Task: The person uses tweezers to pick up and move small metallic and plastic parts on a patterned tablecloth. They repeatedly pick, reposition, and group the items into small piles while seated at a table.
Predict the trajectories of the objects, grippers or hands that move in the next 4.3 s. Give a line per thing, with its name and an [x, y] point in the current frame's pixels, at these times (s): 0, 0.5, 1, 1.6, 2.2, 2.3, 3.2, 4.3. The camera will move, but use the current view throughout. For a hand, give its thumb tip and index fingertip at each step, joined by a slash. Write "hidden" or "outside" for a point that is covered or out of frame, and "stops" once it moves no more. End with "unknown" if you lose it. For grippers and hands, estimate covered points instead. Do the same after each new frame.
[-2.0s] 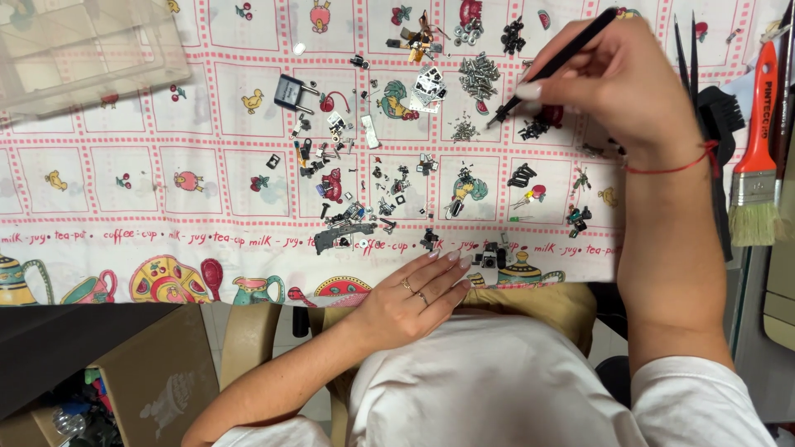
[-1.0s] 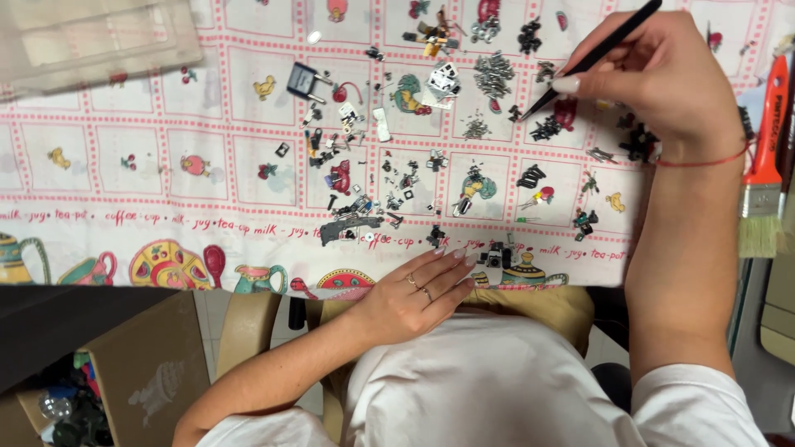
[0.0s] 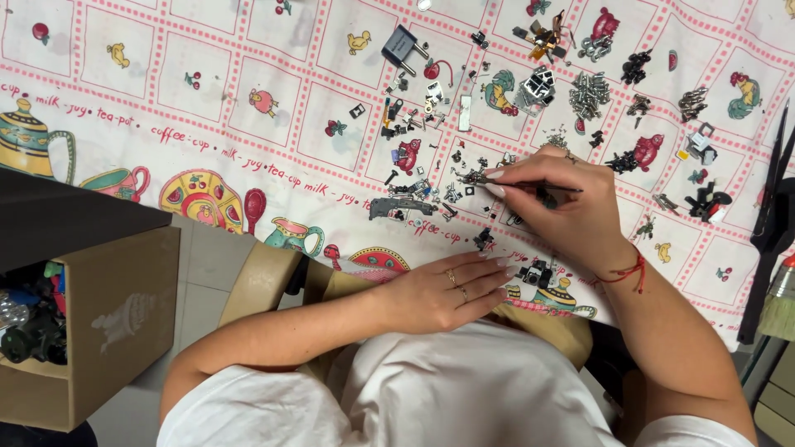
black tweezers: [522, 183] [523, 183] [520, 182] [643, 154] [616, 160] [616, 160] [599, 156] [550, 170]
right hand: [498, 188]/[498, 181] [501, 186]/[503, 180] [497, 186]/[498, 182] [606, 158]/[615, 149] [594, 171]/[591, 168] [593, 171]/[591, 169] [575, 169]/[574, 153] [533, 175]/[532, 171]

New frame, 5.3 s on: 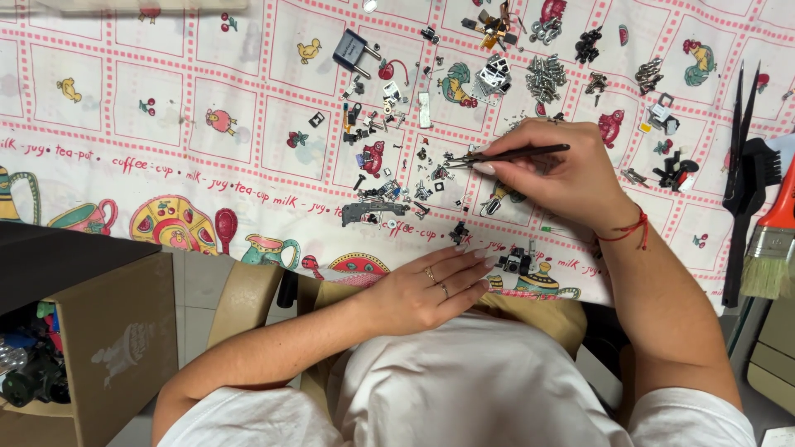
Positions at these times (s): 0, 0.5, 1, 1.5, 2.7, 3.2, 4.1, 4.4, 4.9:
black tweezers: [509, 155] [522, 150] [619, 98] [713, 31] [691, 32] [696, 33] [483, 178] [474, 184] [469, 186]
right hand: [488, 165]/[488, 152] [502, 154]/[500, 148] [576, 109]/[595, 94] [744, 18]/[773, 25] [738, 12]/[732, 21] [736, 12]/[747, 25] [450, 183]/[457, 173] [447, 190]/[444, 184] [445, 190]/[443, 186]

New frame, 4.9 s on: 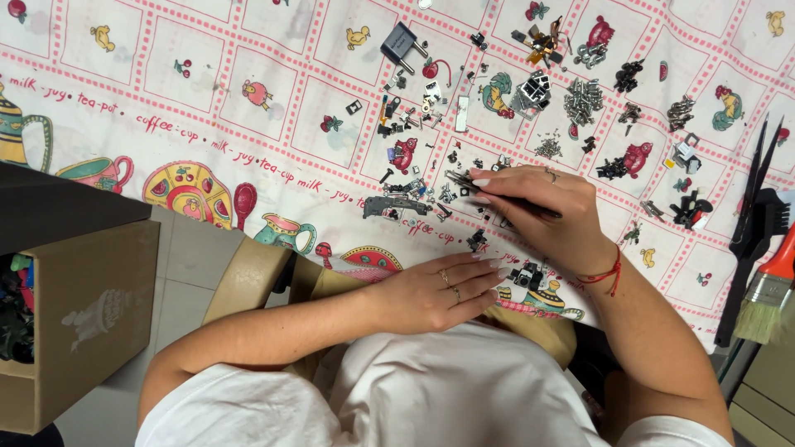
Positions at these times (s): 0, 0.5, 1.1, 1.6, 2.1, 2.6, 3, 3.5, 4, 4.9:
black tweezers: [503, 195] [504, 194] [547, 181] [692, 101] [689, 97] [713, 90] [694, 95] [559, 151] [549, 159] [571, 153]
right hand: [478, 195]/[477, 191] [474, 193]/[473, 190] [510, 174]/[514, 173] [648, 87]/[655, 90] [646, 87]/[656, 91] [673, 72]/[690, 82] [646, 85]/[663, 92] [527, 160]/[538, 141] [518, 164]/[523, 150] [543, 154]/[550, 144]

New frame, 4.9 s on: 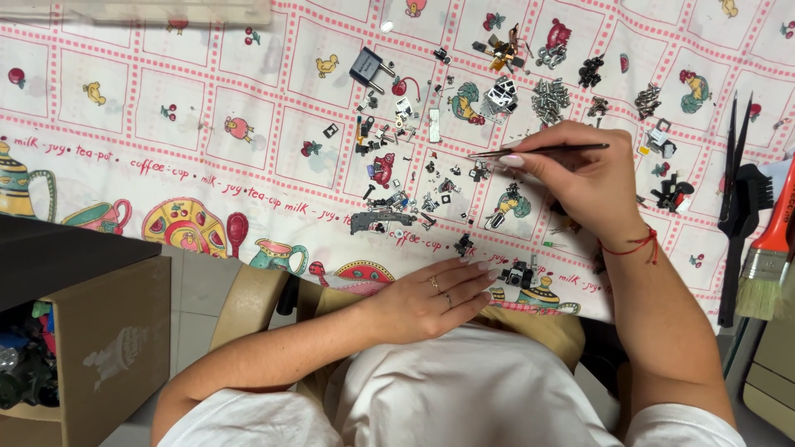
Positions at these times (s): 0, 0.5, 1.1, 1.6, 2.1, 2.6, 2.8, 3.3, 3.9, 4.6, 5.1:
black tweezers: [540, 150] [585, 129] [600, 115] [528, 158] [516, 165] [526, 160] [526, 160] [521, 163] [595, 124] [599, 121] [585, 122]
right hand: [514, 155]/[519, 144] [551, 135]/[558, 129] [562, 124]/[575, 116] [501, 169]/[504, 151] [498, 174]/[499, 161] [504, 165]/[510, 155] [505, 165]/[509, 153] [499, 166]/[503, 158] [559, 126]/[570, 124] [560, 124]/[574, 122] [548, 133]/[562, 119]

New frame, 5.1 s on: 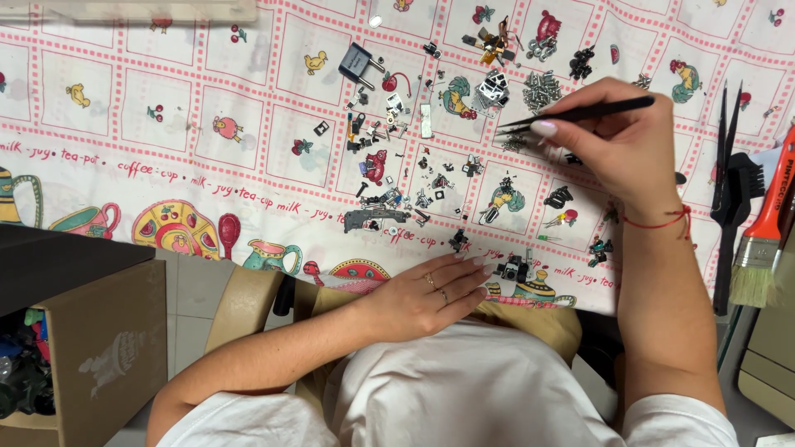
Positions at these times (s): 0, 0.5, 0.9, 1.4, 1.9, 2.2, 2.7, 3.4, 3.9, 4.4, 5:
black tweezers: [576, 114] [510, 157] [515, 144] [550, 118] [512, 156] [510, 160] [545, 142] [579, 113] stops
right hand: [540, 126]/[553, 112] [491, 166]/[491, 151] [491, 153]/[494, 134] [519, 119]/[528, 105] [494, 162]/[497, 150] [493, 163]/[493, 155] [516, 146]/[520, 140] [544, 118]/[556, 116] [547, 112]/[558, 111] stops

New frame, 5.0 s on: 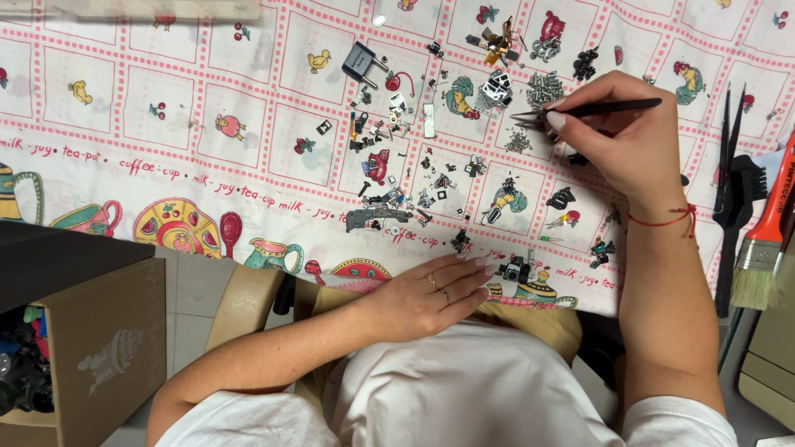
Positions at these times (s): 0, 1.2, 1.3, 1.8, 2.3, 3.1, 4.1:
right hand: [551, 115]/[561, 106] [544, 112]/[552, 101] [540, 117]/[548, 104] [550, 110]/[561, 103] [552, 105]/[562, 96] [557, 96]/[564, 88] [557, 102]/[573, 106]

